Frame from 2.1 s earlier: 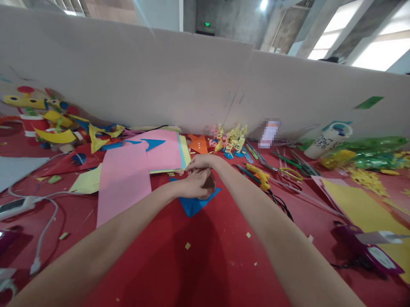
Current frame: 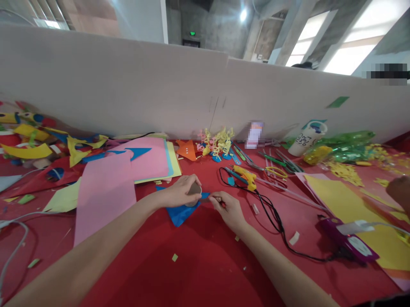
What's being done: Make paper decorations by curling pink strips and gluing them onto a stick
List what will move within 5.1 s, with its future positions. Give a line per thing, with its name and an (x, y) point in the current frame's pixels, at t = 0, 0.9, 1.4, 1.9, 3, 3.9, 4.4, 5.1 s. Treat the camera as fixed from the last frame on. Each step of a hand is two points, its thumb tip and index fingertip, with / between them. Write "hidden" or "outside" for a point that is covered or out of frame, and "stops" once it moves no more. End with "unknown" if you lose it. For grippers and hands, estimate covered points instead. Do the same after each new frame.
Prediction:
small paper cup: (194, 191) (198, 169) (192, 168) (169, 191) (184, 189) stops
blue paper triangle: (181, 212) (181, 212) (181, 212) (181, 212) (194, 203) (192, 197) stops
pinkish-brown pen: (215, 200) (231, 190) (229, 191) (194, 207) (211, 188) (218, 183) (181, 217) (182, 215)
left hand: (200, 196)/(201, 189) (197, 159)/(197, 158) (195, 158)/(198, 157) (172, 187)/(180, 180) (193, 189)/(193, 181) (194, 194)/(192, 187) stops
right hand: (211, 199)/(209, 200) (243, 180)/(238, 185) (238, 180)/(238, 188) (196, 209)/(193, 207) (210, 205)/(204, 202) (214, 195)/(209, 189) (179, 229)/(178, 227) (171, 215)/(169, 215)

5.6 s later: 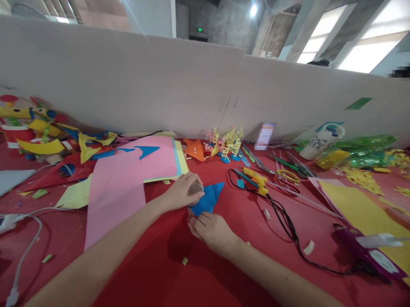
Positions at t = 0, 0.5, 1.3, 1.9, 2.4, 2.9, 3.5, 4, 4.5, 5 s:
pinkish-brown pen: (192, 214) (211, 215) (212, 204) (202, 214) (212, 173) (186, 167) hidden hidden hidden (197, 166)
right hand: (191, 223)/(191, 223) (207, 214)/(205, 217) (207, 203)/(202, 204) (202, 223)/(197, 223) (214, 165)/(209, 172) (177, 166)/(183, 172) (170, 170)/(174, 173) unknown

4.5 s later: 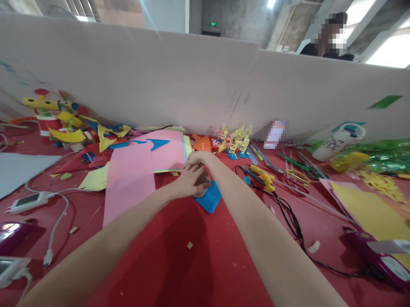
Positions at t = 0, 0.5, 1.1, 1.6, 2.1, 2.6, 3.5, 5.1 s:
small paper cup: (202, 183) (202, 183) (202, 182) (194, 167) (214, 156) stops
blue paper triangle: (210, 199) (210, 199) (210, 199) (210, 199) (210, 199) (210, 199) (195, 194) (195, 203)
pinkish-brown pen: hidden (204, 160) (222, 187) (236, 180) (239, 171) (245, 167) (222, 174) (222, 174)
red-handled scissors: (294, 187) (294, 187) (294, 187) (294, 187) (294, 187) (294, 187) (294, 187) (231, 187)
left hand: (210, 185)/(207, 177) (210, 185)/(208, 180) (208, 183)/(207, 180) (194, 159)/(195, 157) (218, 156)/(218, 150) (212, 165)/(208, 162) (197, 190)/(199, 189) (196, 183)/(204, 184)
right hand: (179, 169)/(187, 171) (196, 163)/(201, 168) (222, 181)/(218, 187) (248, 175)/(239, 180) (248, 176)/(249, 178) (246, 178)/(244, 172) (294, 177)/(291, 175) (216, 185)/(223, 188)

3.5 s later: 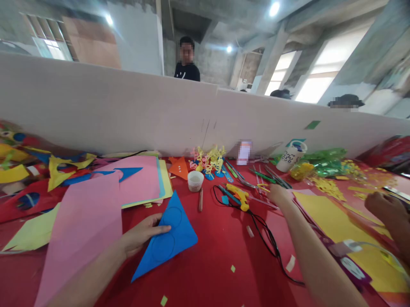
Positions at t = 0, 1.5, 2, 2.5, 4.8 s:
blue paper triangle: (168, 236) (168, 249) (161, 183) hidden (123, 170)
red-handled scissors: (264, 196) (211, 215) (205, 185) hidden (182, 196)
left hand: (174, 227)/(177, 223) (172, 219)/(182, 217) (140, 192)/(167, 186) unknown
right hand: (268, 193)/(265, 191) (193, 218)/(202, 219) (181, 180)/(191, 178) unknown

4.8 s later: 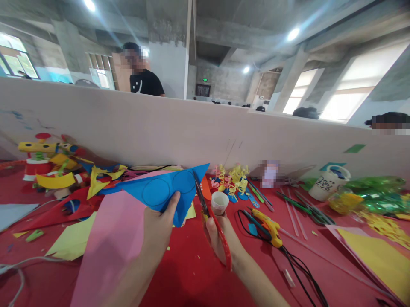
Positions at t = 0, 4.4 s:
blue paper triangle: (167, 190) (152, 181)
red-handled scissors: (210, 218) (204, 230)
left hand: (179, 193)/(178, 190) (176, 190)/(171, 205)
right hand: (206, 218)/(212, 234) (203, 235)/(204, 256)

